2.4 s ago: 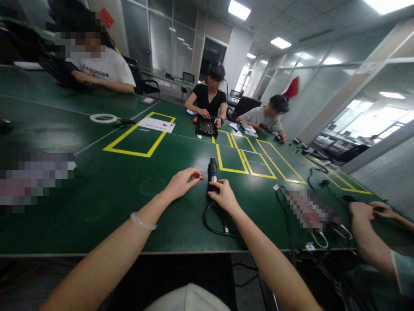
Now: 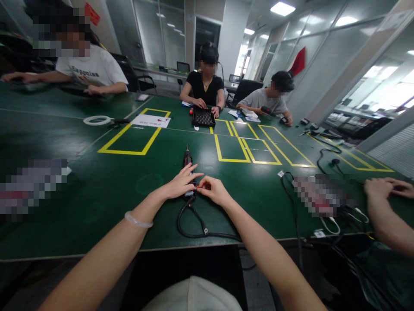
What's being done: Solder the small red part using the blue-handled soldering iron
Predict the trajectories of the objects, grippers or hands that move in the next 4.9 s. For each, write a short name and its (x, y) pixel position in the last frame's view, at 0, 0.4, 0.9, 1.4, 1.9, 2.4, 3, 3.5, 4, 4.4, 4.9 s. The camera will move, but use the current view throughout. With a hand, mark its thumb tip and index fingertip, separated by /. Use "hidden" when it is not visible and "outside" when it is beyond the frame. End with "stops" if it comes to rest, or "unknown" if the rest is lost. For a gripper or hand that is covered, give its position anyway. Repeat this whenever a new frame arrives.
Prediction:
blue-handled corded soldering iron: (188, 175) (188, 175) (187, 175) (186, 175) (180, 174) (182, 172) (241, 166) (257, 165) (272, 164) stops
small red part: (197, 188) (197, 188) (197, 188) (197, 188) hidden hidden hidden hidden (280, 176) (280, 175) (232, 169)
left hand: (193, 186)/(202, 176) (195, 187)/(203, 176) (194, 186)/(203, 175) (192, 187)/(201, 173) (189, 183)/(196, 167) (183, 163)/(184, 153) (182, 163)/(185, 155) (186, 166)/(189, 159) (188, 168)/(191, 162) (188, 169)/(192, 164) (192, 172)/(195, 166)
right hand: (197, 190)/(201, 189) (205, 180)/(206, 183) (206, 180)/(206, 183) (201, 185)/(200, 181) (177, 196)/(189, 177) (187, 191)/(193, 172) (244, 180)/(247, 174) unknown

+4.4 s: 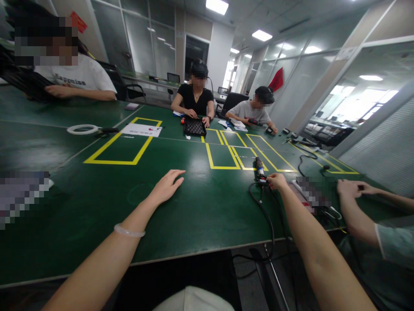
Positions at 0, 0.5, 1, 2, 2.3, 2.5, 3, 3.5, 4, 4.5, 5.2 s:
blue-handled corded soldering iron: (259, 171) (259, 171) (259, 171) (259, 171) (259, 171) (259, 171) (256, 168) (254, 171) (198, 184) (177, 190) (179, 192)
small red part: (267, 181) (225, 177) (192, 185) (192, 184) (191, 185) (191, 184) (190, 182) (188, 182) (186, 177) (183, 175) (191, 182)
left hand: (183, 178)/(186, 173) (186, 181)/(189, 174) (191, 187)/(192, 182) (191, 187)/(193, 183) (191, 187)/(193, 185) (191, 186)/(193, 184) (190, 186)/(191, 183) (188, 184)/(190, 182) (186, 180)/(187, 177) (185, 178)/(186, 176) (190, 184)/(193, 181)
right hand: (268, 180)/(268, 180) (224, 169)/(224, 166) (194, 184)/(198, 182) (195, 180)/(194, 187) (194, 182)/(195, 188) (197, 180)/(199, 180) (253, 172)/(257, 162) (250, 178)/(251, 172) (197, 198)/(194, 188) (173, 202)/(173, 194) (195, 187)/(195, 180)

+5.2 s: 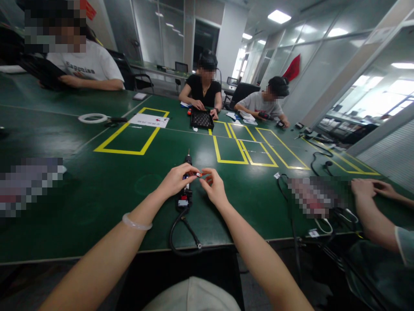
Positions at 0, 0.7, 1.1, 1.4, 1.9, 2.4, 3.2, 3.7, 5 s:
blue-handled corded soldering iron: (186, 184) (186, 184) (186, 184) (185, 184) (185, 186) (185, 185) (184, 183) (188, 180) (271, 168)
small red part: (198, 175) (201, 176) (198, 178) (198, 196) (193, 200) (191, 199) hidden hidden hidden
left hand: (196, 177)/(200, 174) (198, 177)/(201, 176) (195, 171)/(198, 175) (190, 175)/(197, 169) (192, 178)/(197, 172) (193, 178)/(198, 172) (191, 178)/(198, 172) (187, 167)/(192, 163) (186, 165)/(192, 165)
right hand: (201, 180)/(202, 173) (202, 180)/(202, 177) (201, 182)/(199, 178) (200, 198)/(199, 194) (196, 202)/(195, 202) (194, 202)/(192, 201) (174, 206)/(184, 194) (187, 200)/(194, 190) (272, 180)/(277, 179)

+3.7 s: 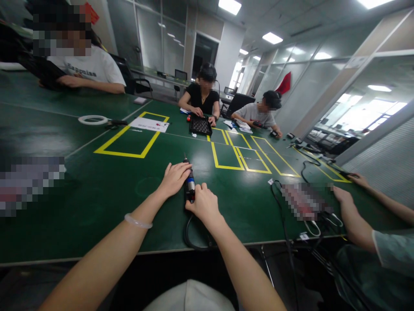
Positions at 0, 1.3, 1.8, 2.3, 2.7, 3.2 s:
blue-handled corded soldering iron: (190, 182) (265, 174) stops
small red part: hidden hidden (271, 185) (273, 186) (272, 180) (202, 178)
left hand: (189, 171)/(194, 167) (189, 168)/(193, 169) (190, 169)/(194, 170) (191, 169)/(194, 170) (192, 170)/(195, 171) (197, 181)/(199, 175)
right hand: (188, 202)/(195, 193) (266, 185)/(271, 185) (275, 187)/(273, 186) (275, 188)/(273, 186) (271, 177)/(269, 175) (203, 178)/(207, 176)

